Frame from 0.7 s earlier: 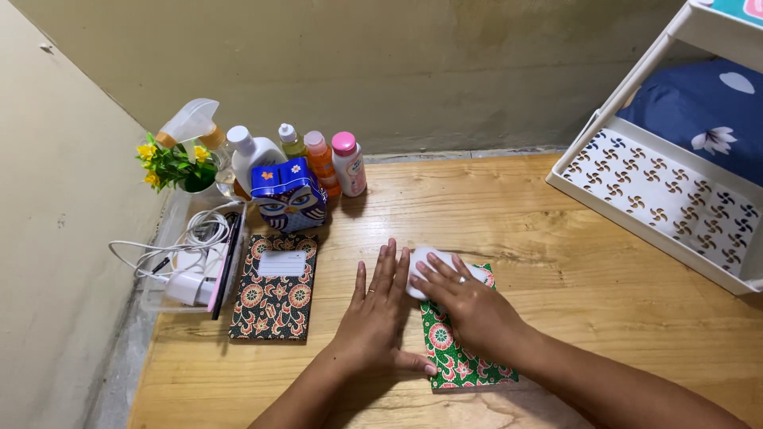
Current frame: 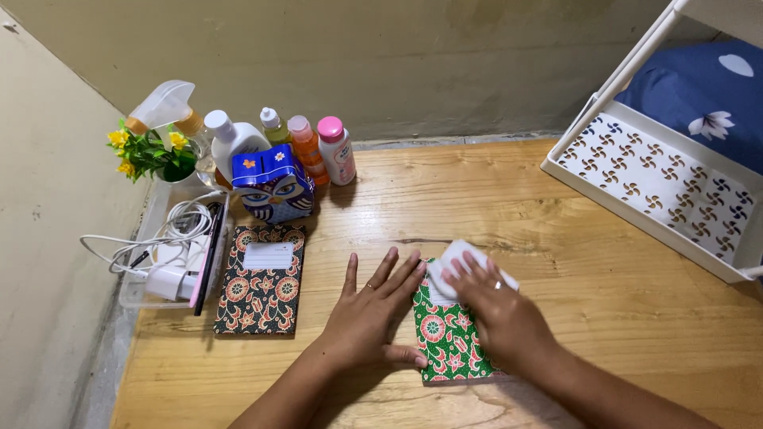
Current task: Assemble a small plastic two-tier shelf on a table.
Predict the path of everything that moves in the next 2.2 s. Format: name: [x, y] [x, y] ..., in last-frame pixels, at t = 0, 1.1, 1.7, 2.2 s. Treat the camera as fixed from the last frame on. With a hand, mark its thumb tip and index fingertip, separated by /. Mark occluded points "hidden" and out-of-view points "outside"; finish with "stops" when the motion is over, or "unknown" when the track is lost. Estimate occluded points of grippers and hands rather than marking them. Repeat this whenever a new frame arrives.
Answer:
white wiping cloth: [467, 268] [471, 274] [457, 300] [440, 343]
right hand: [476, 301]/[446, 268] [481, 314]/[448, 283] [466, 343]/[431, 311] [441, 388]/[420, 357]

